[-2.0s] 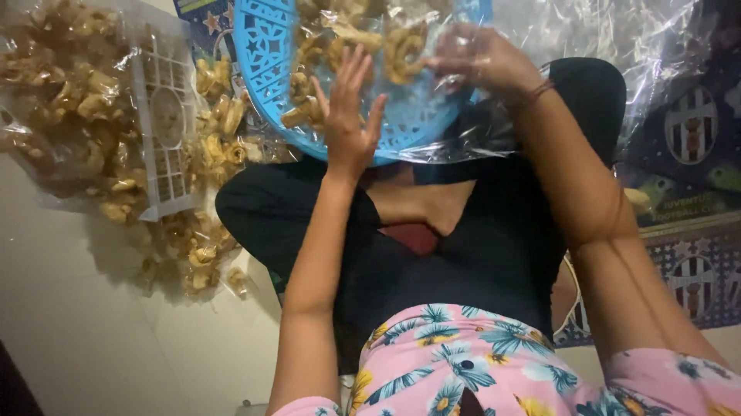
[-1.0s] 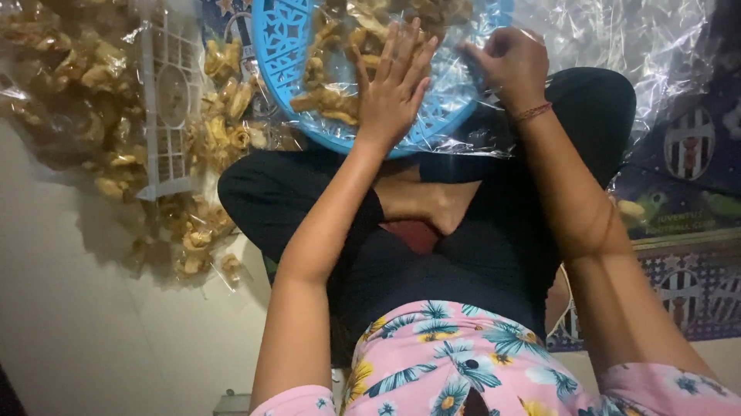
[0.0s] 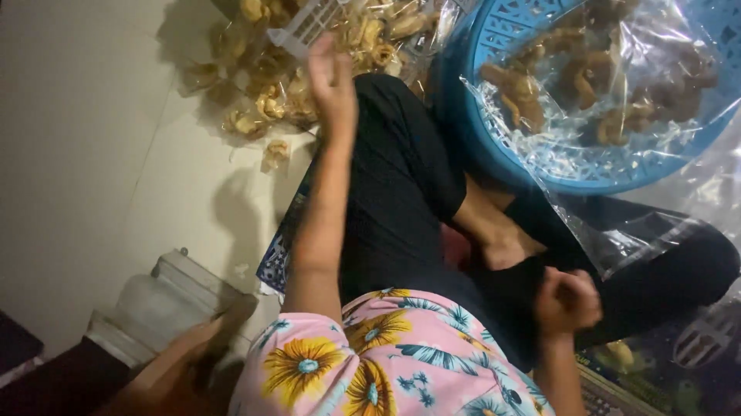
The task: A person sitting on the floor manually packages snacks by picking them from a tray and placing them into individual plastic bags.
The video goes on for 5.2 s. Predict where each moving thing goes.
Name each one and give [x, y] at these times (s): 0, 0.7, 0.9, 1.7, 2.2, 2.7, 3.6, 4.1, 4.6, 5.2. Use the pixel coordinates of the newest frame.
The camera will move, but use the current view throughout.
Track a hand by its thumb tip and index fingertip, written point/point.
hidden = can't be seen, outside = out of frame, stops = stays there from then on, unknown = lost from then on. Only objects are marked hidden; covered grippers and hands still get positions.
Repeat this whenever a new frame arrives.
large clear plastic bag: [614, 110] [614, 110] [614, 110] [614, 110] [614, 110] [614, 110] [614, 110] [601, 121] [595, 108] [589, 98]
small packet with thick golden snack: hidden [255, 9] [278, 19] [552, 222] [558, 241] [511, 261] [707, 229] [616, 183] [588, 144] [574, 140]
left hand: [346, 58]/[331, 35] [252, 20]/[244, 25] [287, 46]/[252, 47] [533, 233]/[551, 205] [552, 216]/[563, 217] [503, 284]/[516, 246] [540, 241]/[572, 237] [521, 160]/[541, 135] [561, 168]/[590, 143] [567, 163]/[596, 136]
right hand: [557, 272]/[563, 281] [507, 251]/[518, 253] [508, 247]/[518, 252] [581, 237]/[598, 229] [594, 302]/[595, 292] [545, 290]/[559, 266] [723, 237]/outside [642, 197]/[643, 175] [601, 161]/[605, 142] [634, 167]/[649, 158]

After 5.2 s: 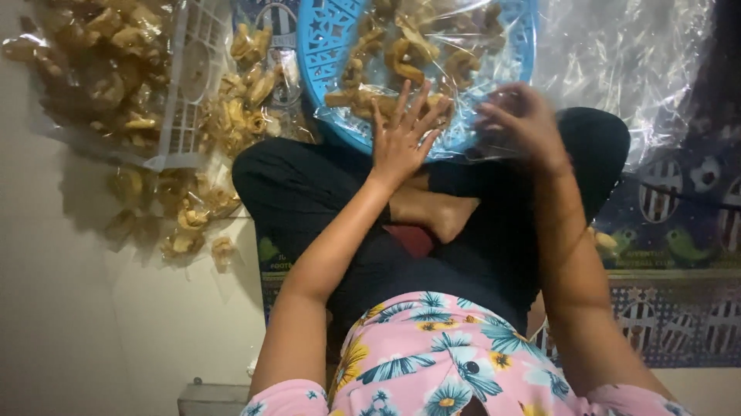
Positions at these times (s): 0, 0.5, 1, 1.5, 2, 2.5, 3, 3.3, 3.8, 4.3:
large clear plastic bag: [428, 69] [440, 77] [454, 70] [454, 70] [454, 70] [454, 70] [454, 70] [454, 70] [454, 70] [445, 82]
small packet with yellow snack pieces: hidden hidden [138, 132] [149, 124] [294, 138] [467, 176] [565, 173] [670, 146] [556, 122] [486, 131]
left hand: [443, 130]/[447, 99] [406, 130]/[406, 109] [156, 142]/[116, 138] [162, 127]/[132, 114] [286, 140]/[288, 136] [472, 183]/[473, 163] [476, 198]/[475, 163] [421, 165]/[418, 137] [409, 174]/[409, 150] [453, 193]/[455, 165]
right hand: [483, 111]/[491, 96] [579, 145]/[585, 152] [552, 151]/[557, 158] [556, 151]/[562, 157] [574, 176]/[578, 181] [459, 218]/[481, 179] [557, 188]/[571, 174] [663, 157]/[697, 144] [562, 128]/[565, 110] [497, 145]/[492, 130]

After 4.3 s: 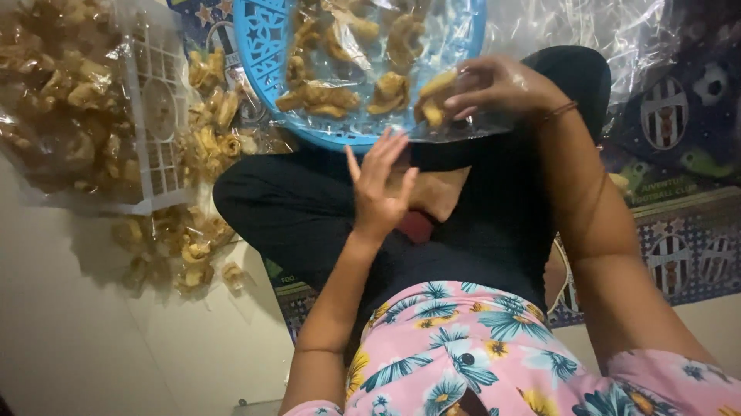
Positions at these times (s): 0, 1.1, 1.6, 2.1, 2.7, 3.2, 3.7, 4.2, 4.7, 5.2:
small packet with yellow snack pieces: [438, 98] [403, 97] [390, 98] [390, 95] [392, 91] [390, 108] stops
small packet with golden snack pieces: hidden hidden hidden hidden hidden hidden hidden hidden [190, 214] [401, 203]
left hand: [416, 169]/[409, 141] [410, 99]/[404, 64] [392, 95]/[377, 57] [400, 96]/[388, 56] [399, 90]/[385, 53] [310, 105]/[282, 80] [230, 223]/[211, 211] [234, 216]/[227, 217] [171, 207]/[172, 206] [388, 180]/[385, 162]
right hand: [452, 109]/[445, 95] [407, 110]/[401, 107] [407, 98]/[400, 84] [408, 99]/[414, 87] [515, 131]/[520, 124] [511, 110]/[514, 108] [515, 107]/[520, 108] [508, 111]/[513, 111] [517, 110]/[520, 110] [436, 215]/[441, 163]

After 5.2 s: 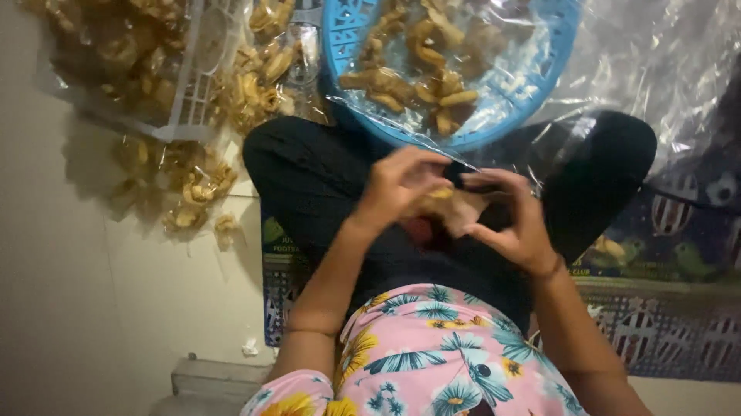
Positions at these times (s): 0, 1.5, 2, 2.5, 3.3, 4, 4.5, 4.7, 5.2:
large clear plastic bag: [463, 64] [463, 64] [463, 64] [463, 64] [473, 71] [458, 63] [448, 68] [443, 64] [438, 61]
small packet with golden snack pieces: [440, 202] [495, 225] [509, 211] [648, 141] [526, 53] [530, 40] [520, 25] [518, 21] [515, 21]
left hand: [438, 176]/[442, 158] [501, 226]/[495, 184] [521, 231]/[524, 195] [515, 215]/[525, 196] [455, 86]/[460, 57] [469, 98]/[478, 57] [528, 86]/[545, 45] [523, 86]/[539, 47] [522, 83]/[539, 46]
right hand: [466, 224]/[487, 177] [517, 222]/[511, 209] [551, 220]/[540, 209] [678, 159]/[687, 151] [557, 70]/[564, 47] [557, 51]/[573, 39] [543, 44]/[562, 36] [538, 47]/[560, 43] [560, 62]/[573, 72]

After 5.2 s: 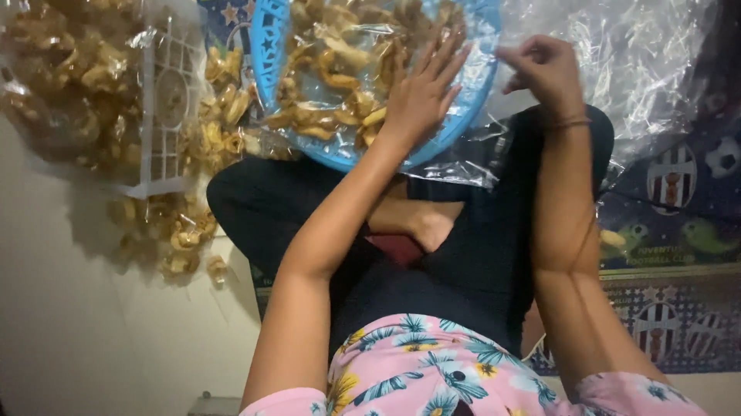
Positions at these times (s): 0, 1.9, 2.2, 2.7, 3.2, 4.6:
small packet with golden snack pieces: hidden [196, 221] [218, 238] [186, 257] [356, 151] [427, 139]
left hand: [463, 85]/[470, 45] [221, 205]/[196, 211] [243, 224]/[235, 225] [212, 243]/[185, 248] [367, 149]/[334, 106] [418, 113]/[409, 99]
right hand: [498, 56]/[514, 63] [614, 30]/[628, 6] [605, 20]/[606, 45] [609, 26]/[607, 47] [462, 134]/[466, 95] [477, 131]/[442, 99]

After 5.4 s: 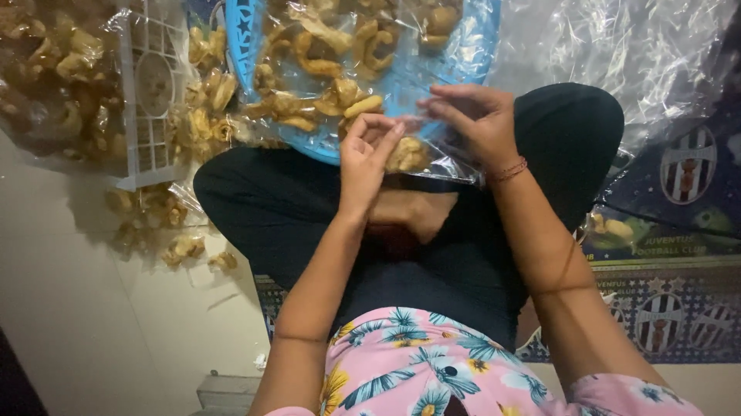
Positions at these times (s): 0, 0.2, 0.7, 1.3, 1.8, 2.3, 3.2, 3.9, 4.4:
large clear plastic bag: [370, 69] [370, 69] [370, 69] [370, 69] [381, 62] [378, 63] [367, 46] [396, 32] [396, 32]
small packet with golden snack pieces: [408, 150] [411, 151] [402, 148] [455, 164] [526, 71] [431, 67] [402, 45] [396, 39] [396, 39]
left hand: [406, 125]/[396, 120] [392, 122]/[385, 120] [387, 144]/[384, 113] [467, 211]/[483, 207] [359, 98]/[339, 58] [360, 100]/[346, 62] [425, 94]/[418, 47] [237, 103]/[230, 90] [205, 75]/[169, 59]
right hand: [429, 106]/[431, 85] [426, 127]/[421, 117] [444, 133]/[410, 134] [468, 157]/[454, 178] [543, 67]/[538, 68] [446, 71]/[442, 68] [440, 62]/[470, 44] [579, 2]/[586, 15] outside/[589, 11]

